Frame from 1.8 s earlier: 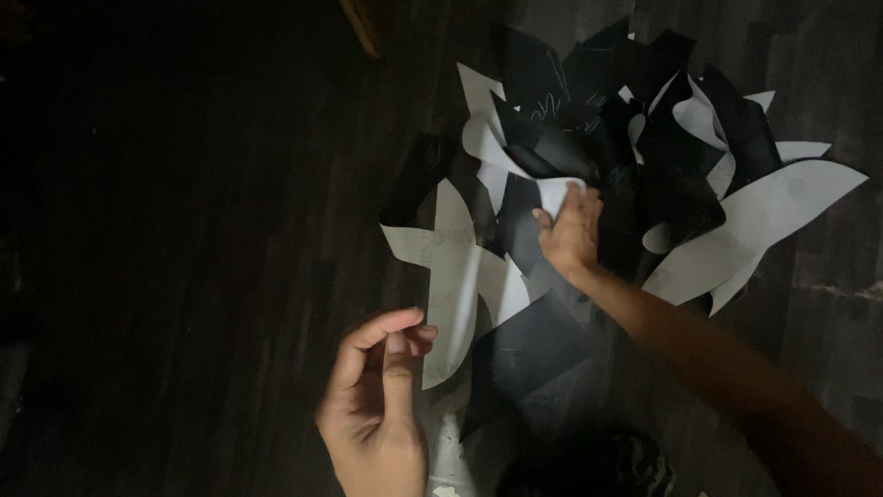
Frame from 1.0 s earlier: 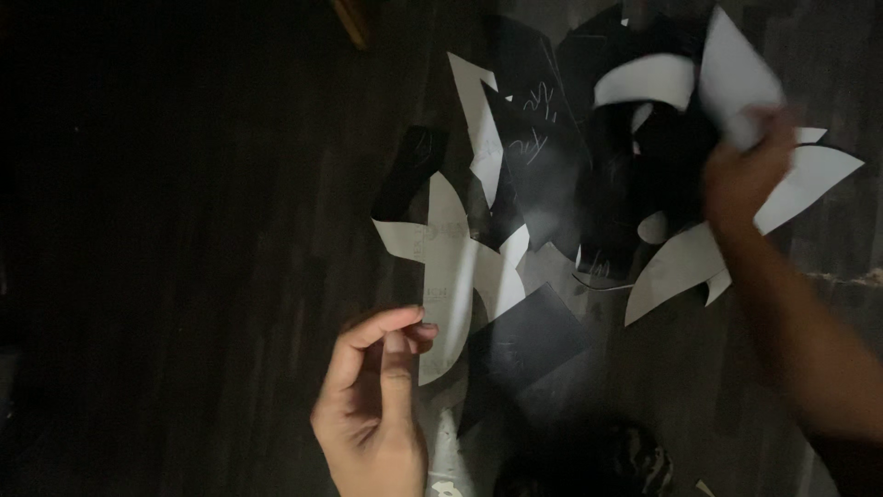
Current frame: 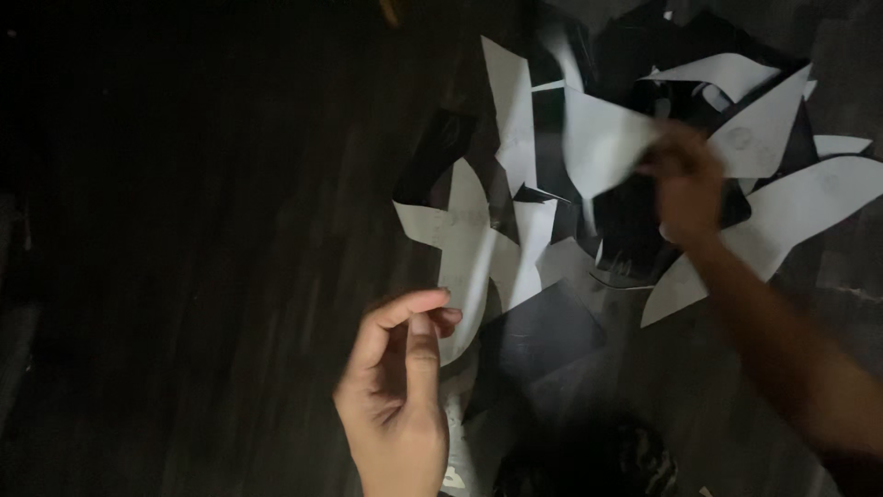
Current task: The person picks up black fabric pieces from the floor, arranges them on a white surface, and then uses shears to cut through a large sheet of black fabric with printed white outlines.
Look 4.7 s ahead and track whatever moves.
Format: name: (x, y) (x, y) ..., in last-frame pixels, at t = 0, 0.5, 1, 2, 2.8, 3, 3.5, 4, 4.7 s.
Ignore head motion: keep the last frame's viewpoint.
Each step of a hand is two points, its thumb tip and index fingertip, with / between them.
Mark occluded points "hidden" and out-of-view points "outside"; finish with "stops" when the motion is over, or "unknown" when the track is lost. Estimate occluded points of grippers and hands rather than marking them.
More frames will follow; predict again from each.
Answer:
white-backed curved fabric piece: (604, 141) (839, 199) (839, 199) (839, 199) (839, 199) (839, 199) (839, 199) hidden hidden
long white-backed fabric piece: hidden (591, 131) (595, 159) (750, 67) (750, 67) (750, 67) hidden hidden hidden
left hand: (424, 318)/(442, 299) (446, 313)/(468, 294) (414, 324)/(428, 303) (424, 325)/(442, 301) (448, 316)/(467, 294) (441, 314)/(459, 294) (442, 316)/(463, 297) (463, 308)/(479, 289) (541, 291)/(532, 252)
right hand: (665, 152)/(660, 133) (661, 203)/(689, 153) (630, 174)/(630, 144) (586, 191)/(596, 169) (648, 186)/(653, 167) (588, 193)/(600, 173) (741, 147)/(722, 151) (817, 182)/(776, 183) (572, 273)/(565, 247)

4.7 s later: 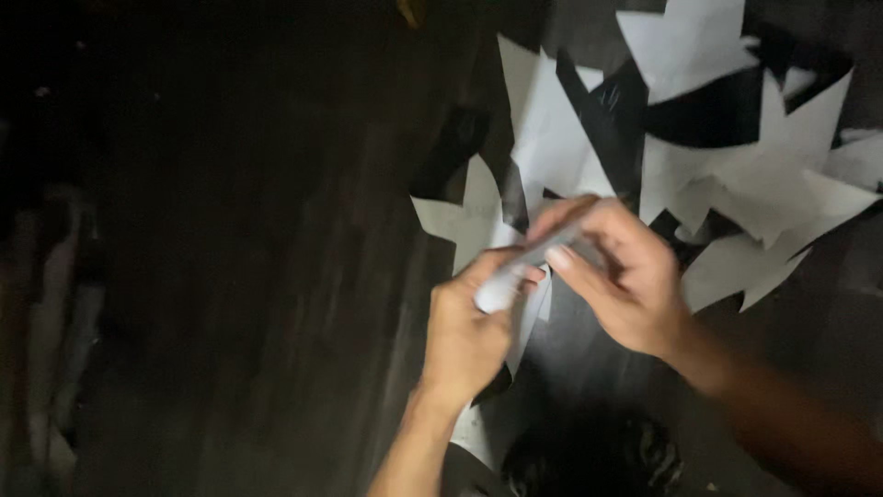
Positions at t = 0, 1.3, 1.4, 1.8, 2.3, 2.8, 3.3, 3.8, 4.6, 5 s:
crescent-shaped black fabric piece: (538, 257) hidden hidden hidden outside outside hidden hidden hidden hidden

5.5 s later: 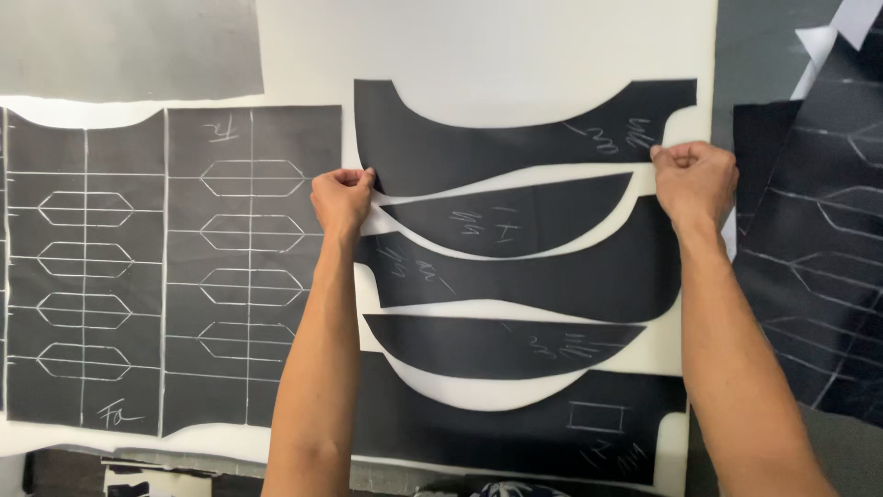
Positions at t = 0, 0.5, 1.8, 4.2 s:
long curved notched black fabric piece: (517, 146) (521, 149) (467, 122) (467, 122)
left hand: (371, 173)/(366, 181) (374, 173)/(368, 181) (548, 421)/(533, 382) (146, 441)/(118, 432)
right hand: (662, 153)/(669, 162) (660, 157)/(672, 167) outside (515, 409)/(519, 368)

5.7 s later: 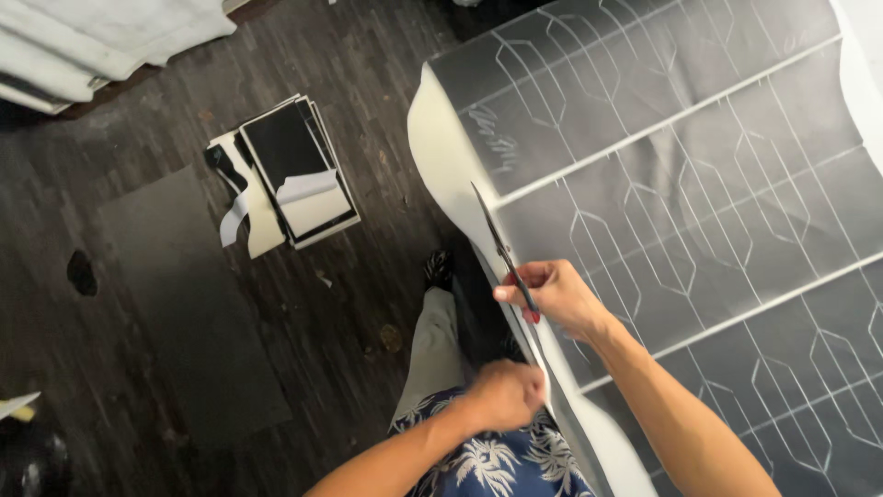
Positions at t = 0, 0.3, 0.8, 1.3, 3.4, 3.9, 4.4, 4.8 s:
red-handled shears: (508, 260) (455, 149) (460, 147) (446, 125) hidden (424, 283) (427, 246) (438, 256)
foam-backed black fabric sheet with white outlines: (704, 235) (714, 245) (704, 211) (704, 211) (659, 246) (649, 268) (632, 277) (632, 277)
white foam strip: (455, 186) (459, 198) (410, 119) (363, 96) hidden hidden hidden hidden
left hand: (541, 394)/(536, 395) (553, 422)/(558, 426) (420, 137)/(425, 151) (385, 119)/(391, 122) (630, 254)/(679, 220) (533, 174)/(583, 148) (520, 177)/(573, 148) (516, 178)/(572, 147)
right hand: (498, 293)/(502, 289) (437, 165)/(458, 179) (445, 178)/(456, 186) (447, 139)/(452, 171) unknown

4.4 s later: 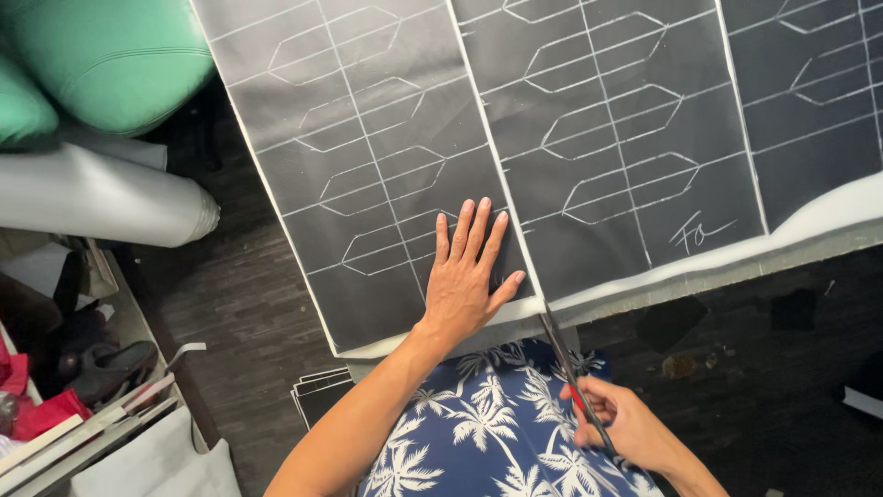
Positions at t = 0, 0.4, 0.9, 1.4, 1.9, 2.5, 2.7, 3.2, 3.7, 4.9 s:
red-handled shears: (570, 373) (582, 362) (553, 344) (537, 285) (510, 209) (491, 141) (479, 104) outside outside (758, 290)
left hand: (522, 274)/(502, 213) (522, 279)/(501, 214) (523, 287)/(500, 216) (525, 288)/(494, 212) (520, 291)/(487, 215) (447, 67)/(428, 1) (445, 60)/outside (445, 69)/outside (450, 61)/outside (747, 236)/(751, 157)
right hand: (564, 438)/(560, 398) (560, 420)/(561, 384) (540, 399)/(546, 373) (523, 347)/(532, 328) (494, 257)/(503, 246) (472, 190)/(487, 185) (460, 154)/(477, 153) (427, 51)/(445, 59) outside (756, 349)/(747, 328)

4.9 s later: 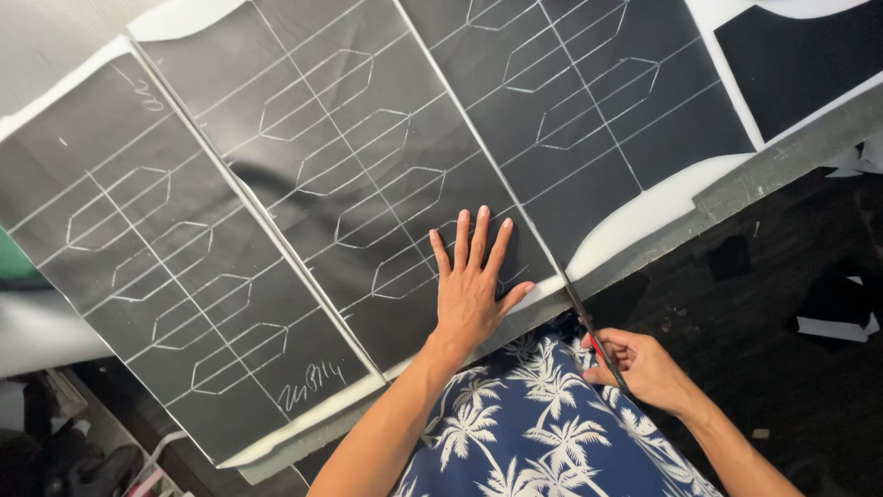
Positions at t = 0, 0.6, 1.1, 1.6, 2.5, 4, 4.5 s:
red-handled shears: (584, 318) (564, 283) (538, 232) (490, 154) outside (765, 189) (747, 139)
left hand: (534, 286)/(509, 222) (534, 288)/(508, 222) (533, 289)/(508, 221) (535, 286)/(508, 220) (536, 285)/(506, 217) (747, 139)/(710, 72) (748, 139)/(711, 68)
right hand: (584, 378)/(584, 353) (559, 333)/(564, 317) (532, 280)/(542, 273) (489, 202)/(496, 198) (364, 14)/(392, 21) (778, 241)/(768, 226) (758, 186)/(751, 177)

